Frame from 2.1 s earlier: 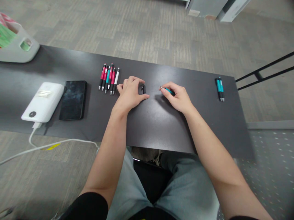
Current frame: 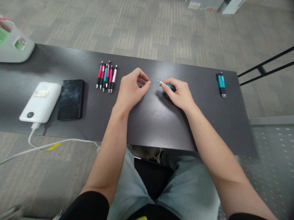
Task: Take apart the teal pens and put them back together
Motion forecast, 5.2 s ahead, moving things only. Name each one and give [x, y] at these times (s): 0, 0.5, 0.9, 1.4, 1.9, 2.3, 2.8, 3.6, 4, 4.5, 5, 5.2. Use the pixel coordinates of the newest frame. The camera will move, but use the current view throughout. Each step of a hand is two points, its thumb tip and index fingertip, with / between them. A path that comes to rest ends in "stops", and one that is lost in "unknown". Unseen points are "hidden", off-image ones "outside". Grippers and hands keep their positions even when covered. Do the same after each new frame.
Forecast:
teal pen barrel: [170, 87] [170, 88] [170, 88] [171, 87] [168, 89] [166, 90] [164, 90] [164, 89] [165, 89] [169, 87] stops
white ink refill: [161, 82] [161, 83] [161, 84] [162, 82] [158, 85] [156, 87] [155, 87] [155, 86] [156, 86] [159, 84] stops
left hand: [149, 83]/[147, 82] [137, 77]/[137, 76] [138, 92]/[136, 89] [146, 89]/[145, 91] [151, 89]/[149, 92] [152, 90]/[149, 91] [147, 90]/[150, 90] [145, 90]/[150, 90] [146, 92]/[149, 81] [143, 96]/[151, 75] [145, 94]/[152, 80] [145, 94]/[151, 80]
right hand: [158, 84]/[159, 88] [158, 85]/[159, 89] [158, 86]/[159, 89] [158, 84]/[160, 88] [155, 87]/[157, 91] [153, 90]/[155, 92] [152, 90]/[154, 92] [153, 89]/[154, 92] [153, 88]/[155, 91] [156, 87]/[158, 90] stops

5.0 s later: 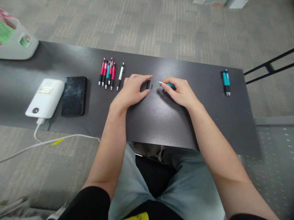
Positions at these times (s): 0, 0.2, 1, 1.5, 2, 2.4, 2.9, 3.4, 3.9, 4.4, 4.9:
teal pen barrel: [170, 86] [170, 86] [170, 87] [179, 78] [169, 86] [167, 88] [166, 89] [167, 87] [174, 84] [174, 86] [170, 83]
white ink refill: [161, 82] [161, 83] [159, 84] [152, 71] [160, 84] [158, 86] stops
left hand: [147, 92]/[154, 78] [147, 92]/[154, 78] [155, 86]/[156, 84] [147, 71]/[143, 78] [157, 92]/[151, 98] [142, 70]/[138, 82] [141, 87]/[142, 83] [142, 87]/[144, 86] [143, 82]/[142, 76] [143, 81]/[143, 79] [144, 80]/[144, 78]
right hand: [158, 85]/[160, 89] [157, 85]/[160, 89] [157, 88]/[157, 89] [168, 74]/[169, 71] [160, 87]/[158, 85] [156, 90]/[153, 87] [153, 92]/[152, 85] [154, 88]/[154, 81] [167, 86]/[166, 83] [171, 89]/[171, 83] [164, 87]/[164, 72]

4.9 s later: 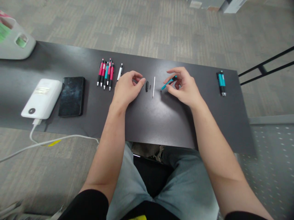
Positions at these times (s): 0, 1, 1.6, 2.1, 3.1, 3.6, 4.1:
teal pen barrel: [169, 83] [162, 89] [161, 87] [174, 85] [178, 78] [174, 80] [164, 85]
white ink refill: [154, 87] [154, 87] [154, 85] [163, 93] [158, 77] [158, 78] [157, 83]
left hand: [142, 81]/[142, 79] [143, 81]/[142, 79] [154, 91]/[152, 92] [153, 95]/[152, 99] [145, 76]/[147, 77] [146, 77]/[149, 78] [155, 83]/[157, 83]
right hand: [162, 87]/[162, 72] [156, 88]/[158, 85] [166, 87]/[160, 87] [170, 85]/[171, 85] [172, 78]/[174, 79] [168, 81]/[170, 82] [158, 88]/[159, 86]

